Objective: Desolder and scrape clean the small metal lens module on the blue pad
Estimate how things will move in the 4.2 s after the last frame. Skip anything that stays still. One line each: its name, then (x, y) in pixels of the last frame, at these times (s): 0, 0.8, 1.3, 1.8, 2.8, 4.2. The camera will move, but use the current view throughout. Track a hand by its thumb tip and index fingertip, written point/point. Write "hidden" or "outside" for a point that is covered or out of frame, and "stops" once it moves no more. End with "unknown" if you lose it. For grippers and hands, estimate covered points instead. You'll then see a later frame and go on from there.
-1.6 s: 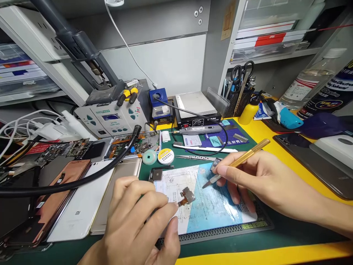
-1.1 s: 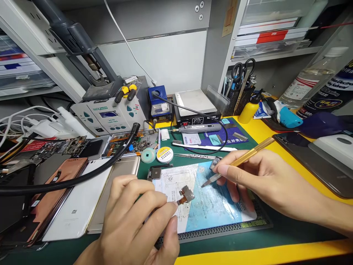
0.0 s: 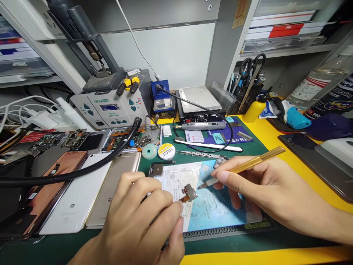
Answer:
gold-handled craft knife: (242, 167) (242, 167) (240, 168) (240, 168) (245, 162) (258, 156)
left hand: (172, 211)/(180, 211) (172, 210)/(181, 212) (172, 211)/(180, 213) (173, 210)/(180, 212) (173, 210)/(180, 214) (168, 189)/(178, 191)
right hand: (213, 171)/(215, 186) (212, 172)/(214, 186) (211, 170)/(210, 184) (211, 171)/(212, 184) (216, 169)/(225, 182) (225, 159)/(236, 183)

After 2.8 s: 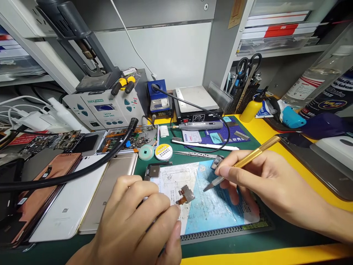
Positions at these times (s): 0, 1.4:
gold-handled craft knife: (242, 163) (254, 157)
left hand: (169, 213)/(177, 217) (164, 192)/(174, 194)
right hand: (213, 170)/(222, 182) (222, 159)/(233, 184)

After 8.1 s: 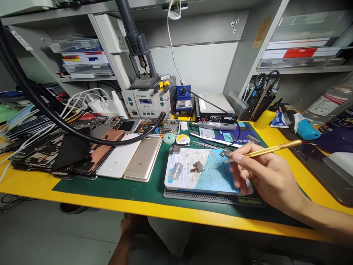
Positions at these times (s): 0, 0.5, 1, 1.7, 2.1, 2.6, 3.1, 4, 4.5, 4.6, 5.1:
gold-handled craft knife: (263, 152) (249, 146) (259, 142) (260, 145) (257, 145) (257, 145) (257, 146) (256, 144) stops
right hand: (231, 153)/(234, 161) (214, 152)/(222, 158) (227, 145)/(237, 157) (233, 143)/(237, 159) (236, 144)/(237, 158) (235, 146)/(235, 157) (233, 148)/(234, 158) (232, 145)/(234, 157) stops

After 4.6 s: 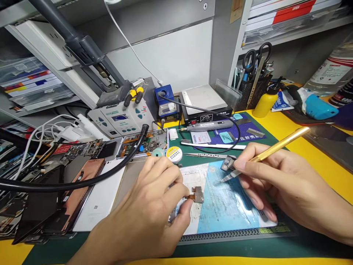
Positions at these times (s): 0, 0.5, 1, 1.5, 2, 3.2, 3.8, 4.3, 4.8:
gold-handled craft knife: (265, 155) (264, 154) (263, 155) (276, 179) (287, 201) (259, 171) (247, 163) (250, 162) (261, 168)
small metal lens module with orange flex cable: (197, 195) (198, 191) (203, 195) (202, 195) (202, 195) (204, 199) (201, 195) (200, 199) (201, 195)
left hand: (187, 195)/(189, 200) (185, 189)/(189, 196) (189, 195)/(196, 201) (186, 189)/(189, 199) (186, 212)/(198, 222) (197, 204)/(204, 197) (200, 197)/(204, 190) (190, 181)/(197, 194) (186, 181)/(191, 197)
right hand: (232, 162)/(240, 175) (230, 161)/(240, 173) (231, 164)/(242, 176) (227, 199)/(240, 204) (234, 205)/(230, 216) (228, 182)/(225, 188) (225, 169)/(220, 182) (223, 166)/(220, 180) (224, 188)/(242, 196)

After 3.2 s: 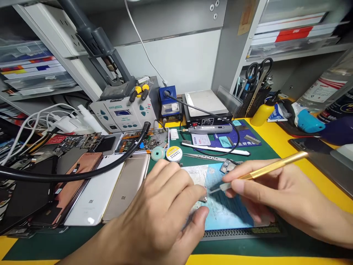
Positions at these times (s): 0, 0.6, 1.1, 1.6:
gold-handled craft knife: (258, 173) (248, 166) (250, 165) (260, 170)
left hand: (198, 202)/(205, 195) (202, 195)/(206, 188) (194, 178)/(201, 191) (189, 179)/(193, 194)
right hand: (229, 182)/(224, 188) (227, 169)/(221, 182) (226, 167)/(220, 180) (226, 186)/(240, 196)

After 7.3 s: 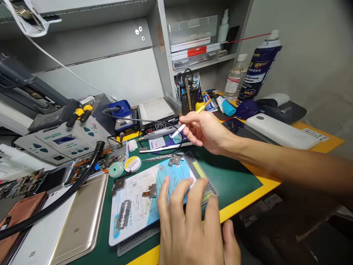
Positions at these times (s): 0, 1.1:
left hand: (220, 216)/(217, 202) (240, 208)/(226, 190)

